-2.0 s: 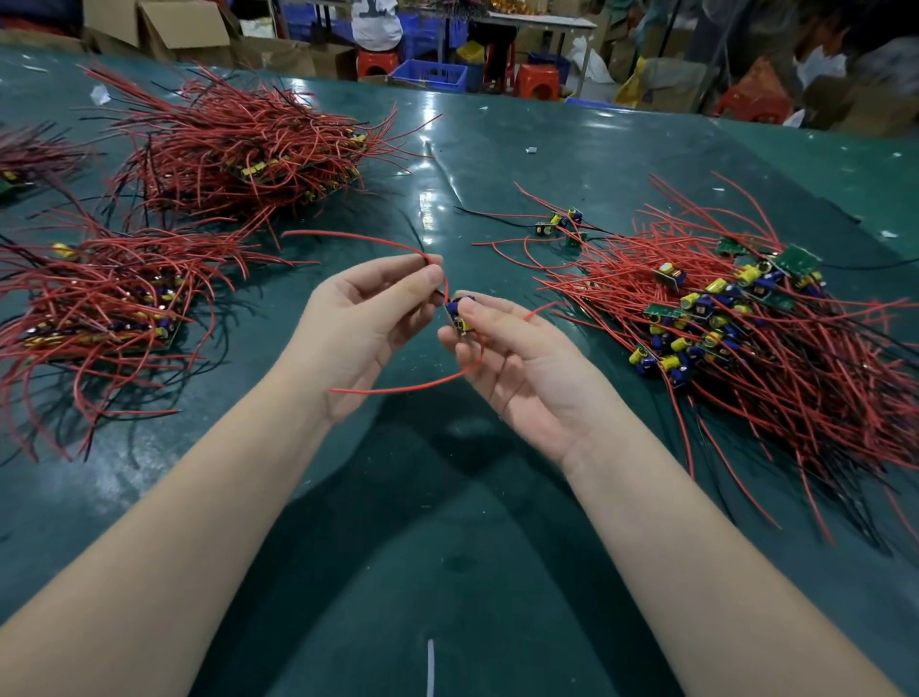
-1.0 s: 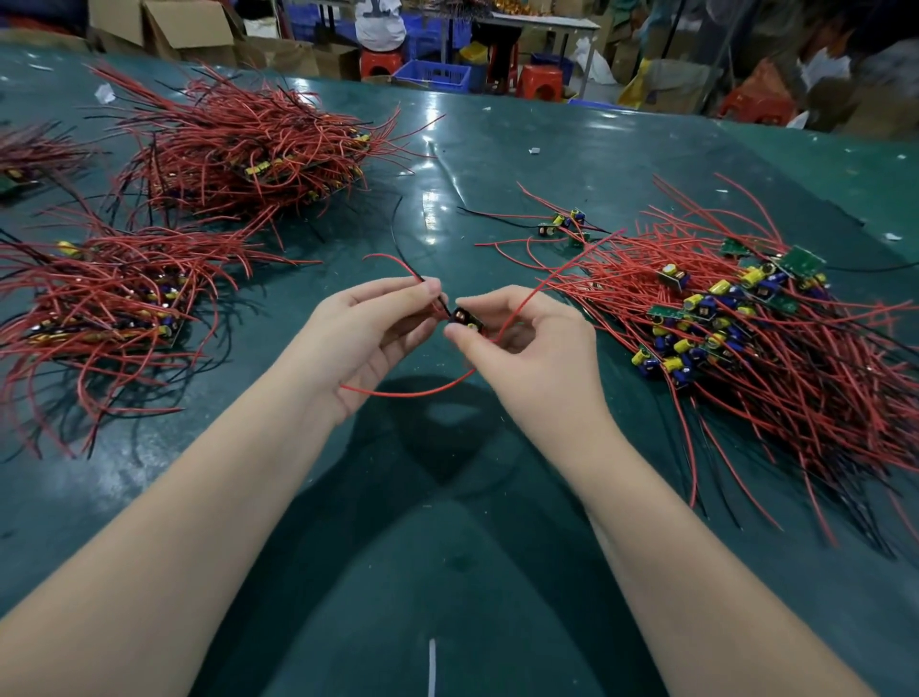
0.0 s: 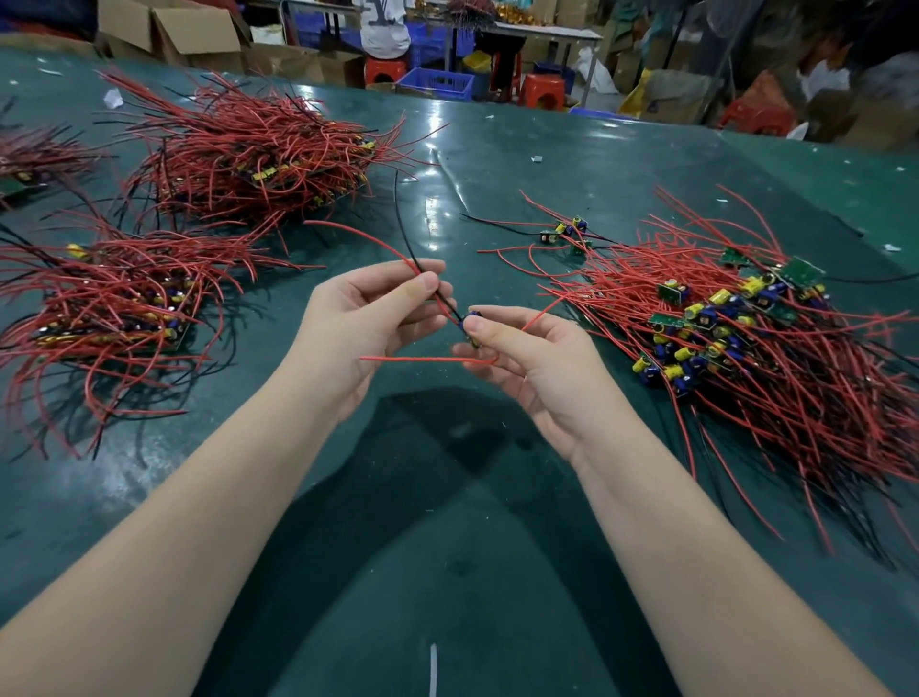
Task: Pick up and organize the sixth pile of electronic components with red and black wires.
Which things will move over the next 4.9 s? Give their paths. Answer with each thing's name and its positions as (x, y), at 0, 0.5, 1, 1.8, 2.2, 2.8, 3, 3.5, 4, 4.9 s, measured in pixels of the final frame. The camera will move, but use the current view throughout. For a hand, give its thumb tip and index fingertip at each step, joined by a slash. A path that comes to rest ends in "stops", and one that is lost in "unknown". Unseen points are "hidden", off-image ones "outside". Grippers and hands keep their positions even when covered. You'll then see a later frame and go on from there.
small circuit board with red and black wires: (472, 331) (466, 329) (473, 322) (482, 318) (477, 316) (487, 349) (485, 355) (481, 356) (488, 371) (502, 390)
left hand: (428, 282)/(442, 268) (447, 303)/(451, 269) (439, 287)/(457, 272) (433, 276)/(445, 274) (416, 270)/(422, 267) (448, 283)/(451, 278) (445, 287)/(449, 287) (439, 275)/(465, 286) (444, 278)/(470, 282) (456, 301)/(465, 298)
right hand: (460, 325)/(467, 315) (464, 323)/(462, 318) (471, 319)/(468, 309) (491, 313)/(473, 311) (475, 326)/(473, 303) (464, 336)/(465, 331) (460, 338)/(460, 337) (457, 337)/(454, 338) (459, 338)/(449, 343) (458, 331)/(438, 344)

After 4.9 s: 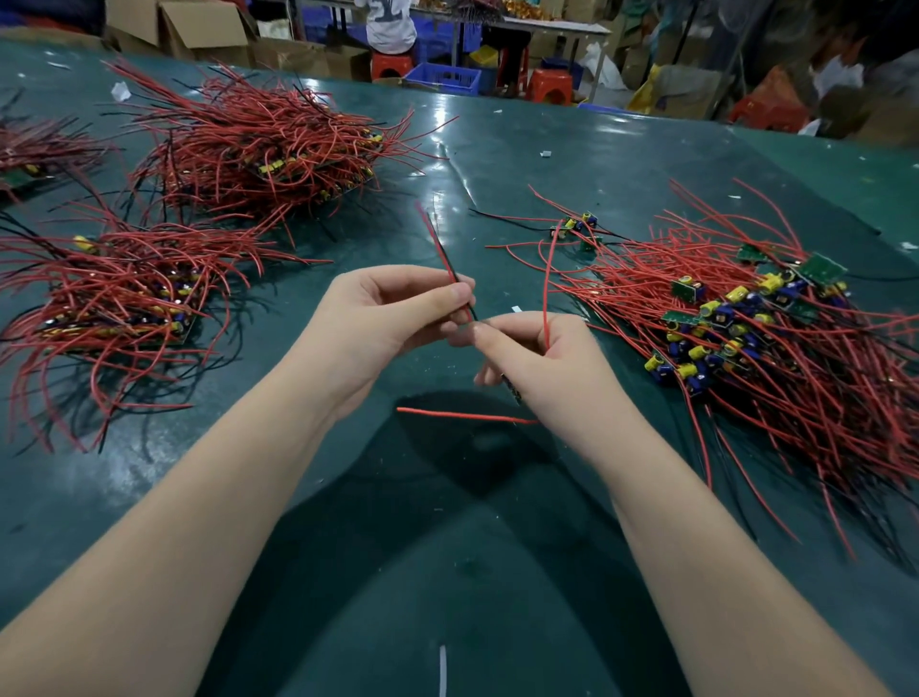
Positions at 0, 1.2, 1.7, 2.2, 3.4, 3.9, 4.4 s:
small circuit board with red and black wires: (513, 388) (518, 411) (517, 425) (519, 433) (490, 418) (470, 393) (471, 388)
left hand: (467, 296)/(475, 293) (453, 285)/(475, 283) (446, 278)/(463, 272) (450, 275)/(463, 278) (417, 252)/(422, 253) (387, 253)/(390, 256) (400, 273)/(408, 277)
right hand: (467, 327)/(447, 340) (470, 334)/(455, 346) (468, 327)/(446, 333) (466, 326)/(450, 338) (451, 365)/(448, 373) (442, 375)/(430, 362) (445, 357)/(430, 350)

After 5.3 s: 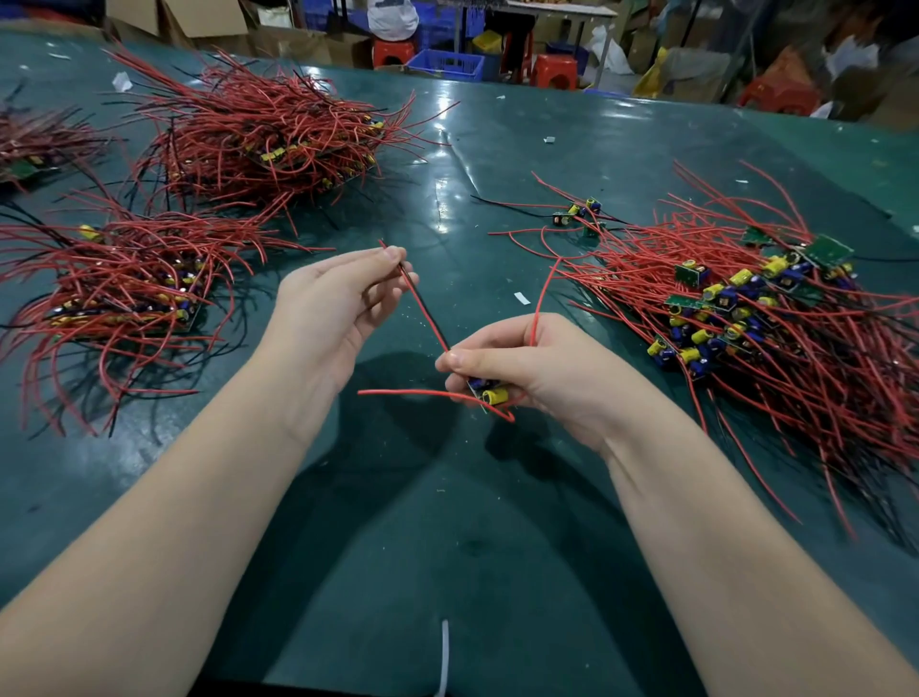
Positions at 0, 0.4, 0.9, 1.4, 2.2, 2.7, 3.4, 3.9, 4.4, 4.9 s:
small circuit board with red and black wires: (488, 389) (472, 392) (503, 333) (477, 292) (467, 261) (464, 272) (451, 288) (451, 269) (447, 264) (450, 260)
left hand: (397, 253)/(402, 255) (406, 237)/(417, 241) (493, 299)/(505, 317) (477, 300)/(489, 291) (475, 270)/(478, 252) (466, 274)/(478, 269) (452, 275)/(471, 288) (450, 259)/(472, 261) (449, 257)/(463, 255) (451, 252)/(462, 249)
right hand: (445, 363)/(438, 371) (438, 356)/(432, 362) (490, 293)/(481, 292) (498, 282)/(488, 282) (464, 300)/(453, 299) (465, 319)/(450, 321) (462, 325)/(457, 340) (451, 340)/(439, 335) (469, 321)/(446, 318) (474, 305)/(463, 326)

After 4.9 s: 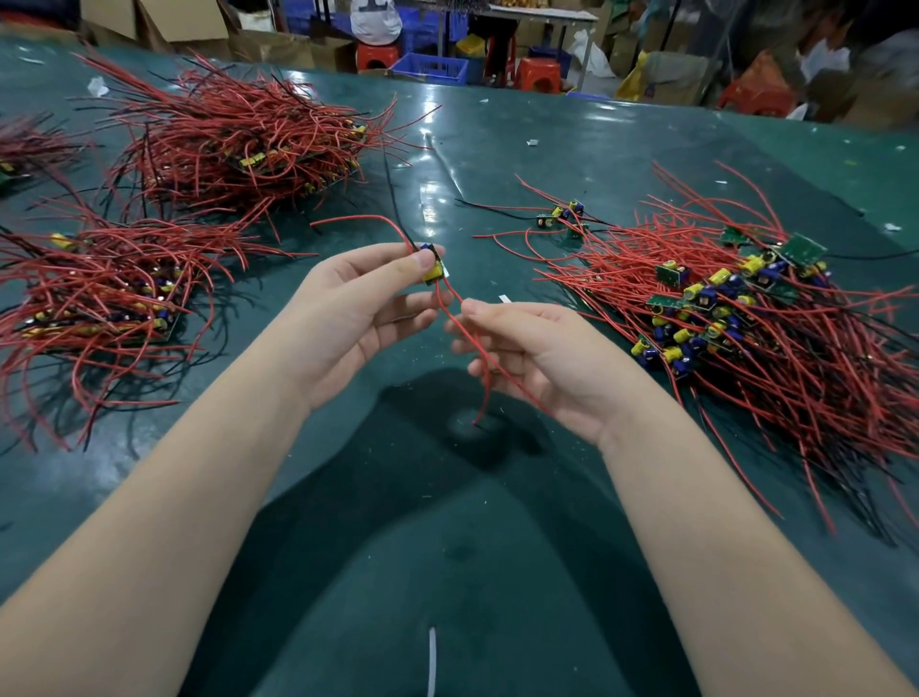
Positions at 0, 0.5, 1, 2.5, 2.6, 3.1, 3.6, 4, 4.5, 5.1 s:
small circuit board with red and black wires: (431, 264) (421, 271) (417, 260) (348, 225) (355, 225) (335, 230) (348, 226) (390, 245) (401, 254) (406, 254)
left hand: (431, 257)/(443, 253) (450, 294)/(444, 270) (443, 286)/(439, 257) (380, 233)/(368, 220) (388, 240)/(378, 223) (368, 231)/(358, 223) (378, 233)/(369, 221) (420, 258)/(414, 243) (428, 267)/(432, 255) (429, 268)/(441, 253)
right hand: (456, 309)/(445, 330) (454, 308)/(450, 328) (460, 320)/(461, 351) (495, 304)/(493, 328) (494, 311)/(502, 339) (526, 270)/(521, 297) (516, 297)/(514, 321) (475, 287)/(472, 294) (470, 297)/(464, 302) (475, 299)/(467, 306)

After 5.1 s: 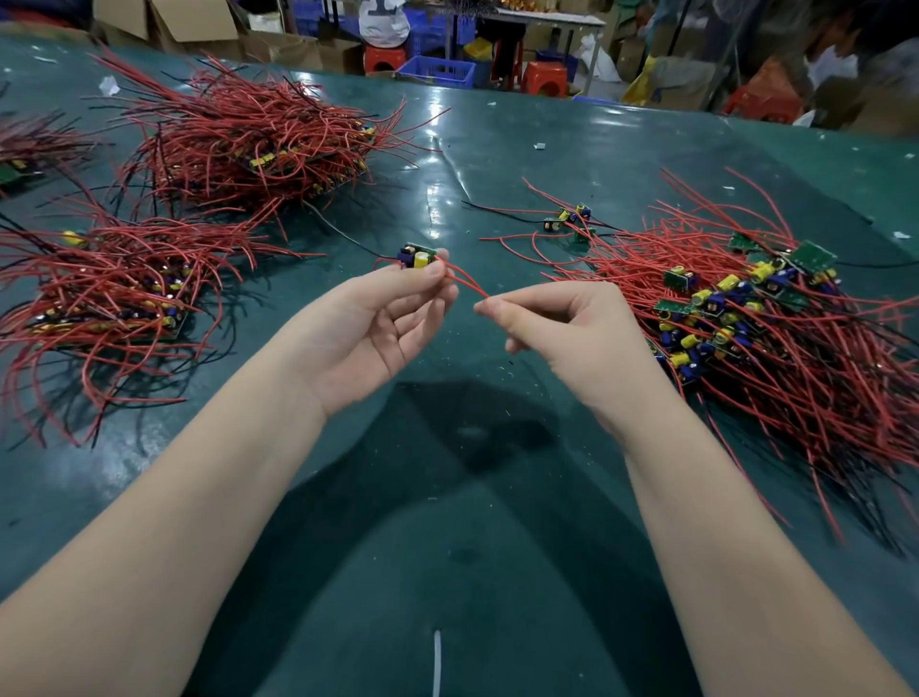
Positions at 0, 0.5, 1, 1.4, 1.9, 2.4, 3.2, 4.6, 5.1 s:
small circuit board with red and black wires: (416, 257) (415, 252) (456, 286) (451, 274) (427, 270) (416, 274) (426, 278) (423, 283) (440, 284)
left hand: (440, 271)/(452, 256) (410, 231)/(430, 245) (462, 277)/(470, 296) (458, 263)/(472, 284) (430, 249)/(445, 270) (368, 240)/(400, 235) (371, 237)/(380, 232) (380, 281)/(378, 254) (378, 250)/(397, 241)
right hand: (484, 302)/(476, 309) (495, 295)/(478, 314) (470, 314)/(450, 331) (467, 307)/(456, 356) (472, 314)/(453, 349) (497, 316)/(472, 351) (505, 329)/(492, 356) (498, 329)/(488, 352) (530, 301)/(515, 329)

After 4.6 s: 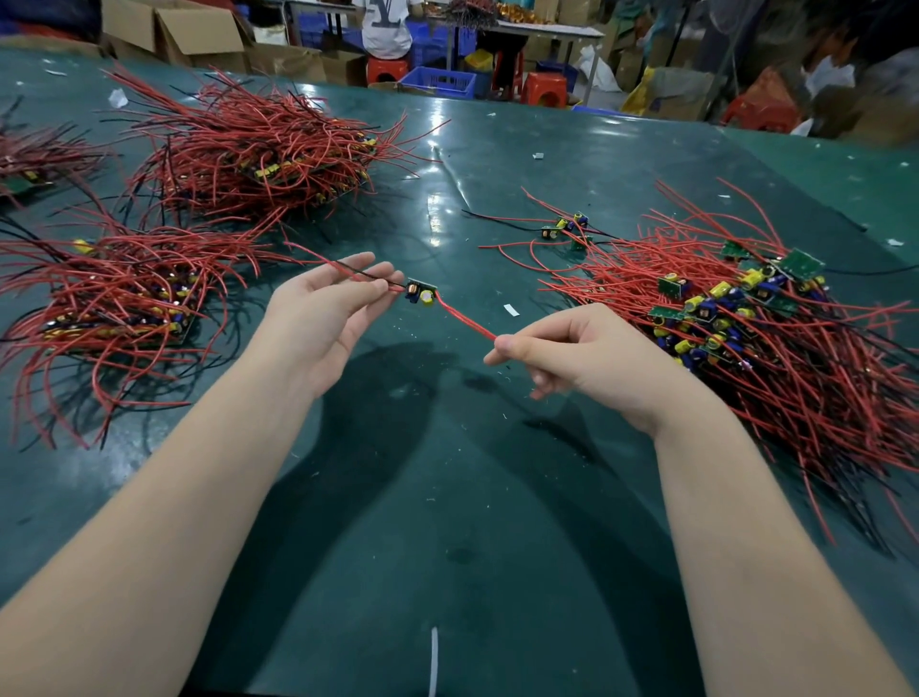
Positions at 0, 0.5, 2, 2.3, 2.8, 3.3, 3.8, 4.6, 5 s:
small circuit board with red and black wires: (421, 292) (436, 292) (481, 283) (490, 288) (484, 286) (476, 283) (455, 289) stops
left hand: (379, 290)/(378, 263) (377, 260)/(396, 252) (409, 257)/(429, 258) (418, 271)/(437, 268) (413, 271)/(434, 268) (407, 275)/(422, 271) (389, 280)/(398, 273) (360, 263)/(363, 254) (349, 257)/(357, 246)
right hand: (492, 336)/(483, 358) (524, 309)/(509, 336) (508, 286)/(505, 285) (527, 286)/(517, 289) (523, 293)/(515, 293) (532, 285)/(525, 288) (542, 292)/(536, 293) (559, 288)/(563, 284) (568, 291)/(572, 285)

